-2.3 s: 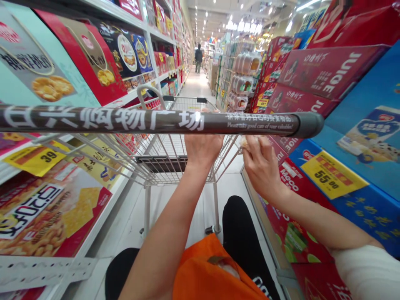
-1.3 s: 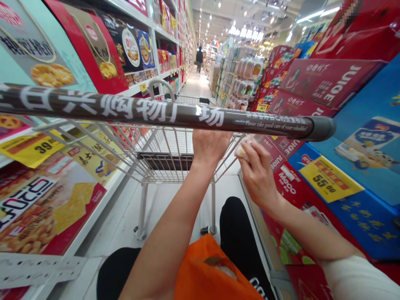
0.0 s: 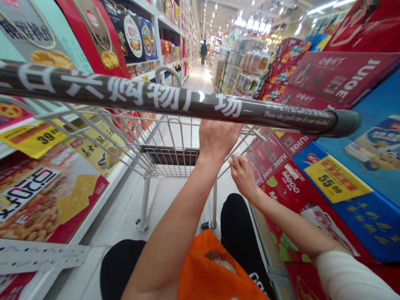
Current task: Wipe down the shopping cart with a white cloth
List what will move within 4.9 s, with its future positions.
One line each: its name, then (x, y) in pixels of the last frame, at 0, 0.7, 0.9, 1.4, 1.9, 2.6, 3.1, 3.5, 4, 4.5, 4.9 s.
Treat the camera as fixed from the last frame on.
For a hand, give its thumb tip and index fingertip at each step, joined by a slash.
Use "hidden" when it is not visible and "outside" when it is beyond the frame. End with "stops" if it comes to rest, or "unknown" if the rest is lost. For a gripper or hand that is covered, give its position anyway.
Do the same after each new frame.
metal shopping cart: (181, 135) (181, 136) (182, 136) (190, 135) (192, 134) (197, 137) (201, 136) (198, 136) (202, 133) (200, 132) (198, 135)
white cloth: (232, 161) (230, 166) (233, 163) (242, 151) (244, 135) (246, 140) (246, 136) (250, 124) (262, 113) (256, 110) (242, 109)
left hand: (246, 120)/(236, 116) (247, 121)/(236, 116) (244, 122)/(235, 117) (245, 119)/(232, 115) (239, 117)/(235, 107) (244, 138)/(242, 123) (219, 145)/(223, 124) (216, 143)/(224, 122) (210, 139)/(214, 118) (192, 142)/(192, 116) (191, 143)/(192, 116)
right hand: (237, 166)/(230, 158) (235, 170)/(228, 166) (235, 170)/(228, 167) (238, 163)/(232, 160) (240, 146)/(235, 139) (246, 147)/(238, 145) (249, 145)/(238, 137) (250, 134)/(239, 132) (265, 121)/(254, 116) (255, 116)/(246, 116) (241, 113)/(235, 116)

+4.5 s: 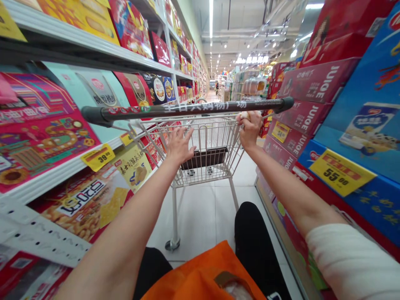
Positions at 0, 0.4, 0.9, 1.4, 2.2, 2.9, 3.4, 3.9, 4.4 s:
metal shopping cart: (200, 140) (199, 142) (198, 141) (193, 143) (191, 143) (192, 143) (195, 142) (198, 140) (202, 137)
white cloth: (242, 118) (230, 119) (212, 121) (200, 120) (155, 123) (180, 130) (192, 129) (215, 124) (217, 123)
left hand: (195, 147)/(193, 129) (194, 149)/(193, 129) (192, 148)/(192, 130) (174, 147)/(173, 134) (152, 133)/(153, 119) (156, 150)/(160, 132) (167, 144)/(170, 126) (175, 140)/(178, 123) (179, 140)/(182, 123)
right hand: (242, 122)/(235, 124) (230, 122)/(226, 125) (215, 125)/(210, 128) (199, 123)/(194, 126) (154, 138)/(144, 130) (180, 136)/(173, 126) (188, 135)/(182, 126) (214, 128)/(209, 121) (214, 131)/(208, 123)

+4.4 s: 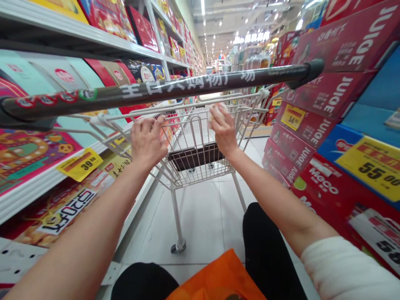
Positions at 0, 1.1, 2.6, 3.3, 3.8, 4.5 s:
metal shopping cart: (196, 133) (200, 132) (195, 134) (194, 135) (186, 136) (177, 139)
white cloth: (214, 112) (231, 121) (200, 123) (191, 141) (172, 147) (146, 147)
left hand: (166, 139)/(167, 117) (171, 137)/(164, 117) (168, 135)/(163, 118) (164, 134)/(160, 118) (148, 132)/(159, 124) (134, 116)/(156, 128)
right hand: (211, 124)/(202, 114) (231, 131)/(222, 129) (208, 135)/(197, 135) (192, 150)/(184, 149) (175, 154)/(166, 154) (149, 165)/(142, 165)

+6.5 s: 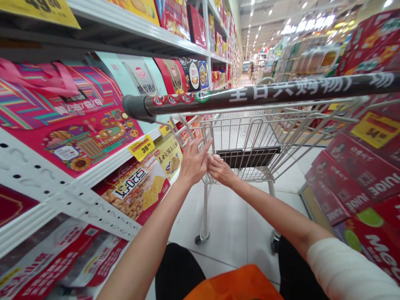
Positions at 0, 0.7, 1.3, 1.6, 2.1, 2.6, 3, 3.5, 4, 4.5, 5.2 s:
white cloth: (213, 159) (212, 168) (206, 160) (202, 164) (220, 164) (230, 160) (229, 163) (225, 168) (231, 170) (239, 169) (245, 158)
left hand: (206, 155)/(211, 141) (210, 143)/(216, 126) (202, 140)/(215, 126) (201, 139)/(215, 127) (207, 152)/(216, 137) (211, 161)/(217, 148) (211, 164)/(217, 148) (211, 166)/(217, 149) (212, 169)/(218, 150) (238, 157)/(238, 146) (234, 161)/(237, 149)
right hand: (208, 170)/(202, 168) (212, 175)/(206, 172) (208, 173)/(203, 172) (202, 172)/(197, 171) (221, 173)/(215, 171) (232, 168)/(225, 165) (228, 171)/(223, 169) (223, 174)/(220, 174) (231, 176)/(226, 176) (238, 175)/(232, 174) (247, 168)/(240, 165)

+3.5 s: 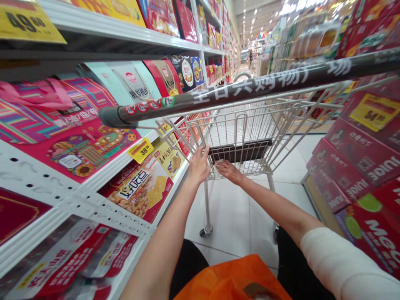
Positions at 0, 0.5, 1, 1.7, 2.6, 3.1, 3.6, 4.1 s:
white cloth: (219, 164) (225, 166) (233, 165) (237, 153) (248, 161) (253, 160) (257, 160) (265, 160)
left hand: (204, 164)/(209, 147) (205, 166)/(210, 148) (228, 153)/(228, 142) (225, 157)/(228, 145) stops
right hand: (218, 170)/(215, 171) (225, 172)/(221, 172) (232, 170)/(227, 169) (240, 163)/(233, 160) (249, 168)/(243, 166) (254, 167)/(248, 165) (260, 164)/(256, 165) (266, 162)/(262, 162)

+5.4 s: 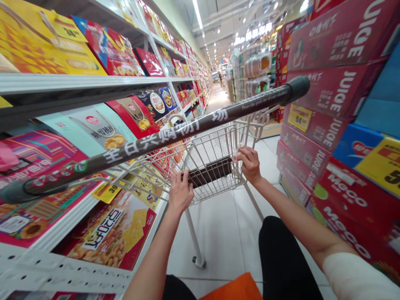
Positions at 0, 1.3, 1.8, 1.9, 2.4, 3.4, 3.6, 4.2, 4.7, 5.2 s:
white cloth: (238, 156) (236, 167) (236, 176) (238, 176) (236, 186) hidden hidden (220, 186) (212, 194) (214, 205)
left hand: (190, 184)/(189, 171) (192, 184)/(190, 171) (192, 184)/(190, 170) (193, 185)/(190, 171) (195, 186)/(192, 171) (195, 186)/(192, 171) (195, 186)/(192, 171) (195, 186)/(192, 171) (202, 193)/(194, 183) (212, 215)/(213, 206)
right hand: (243, 159)/(236, 160) (241, 169)/(235, 170) (240, 178)/(239, 179) (237, 176)/(238, 177) (231, 181)/(235, 181) unknown

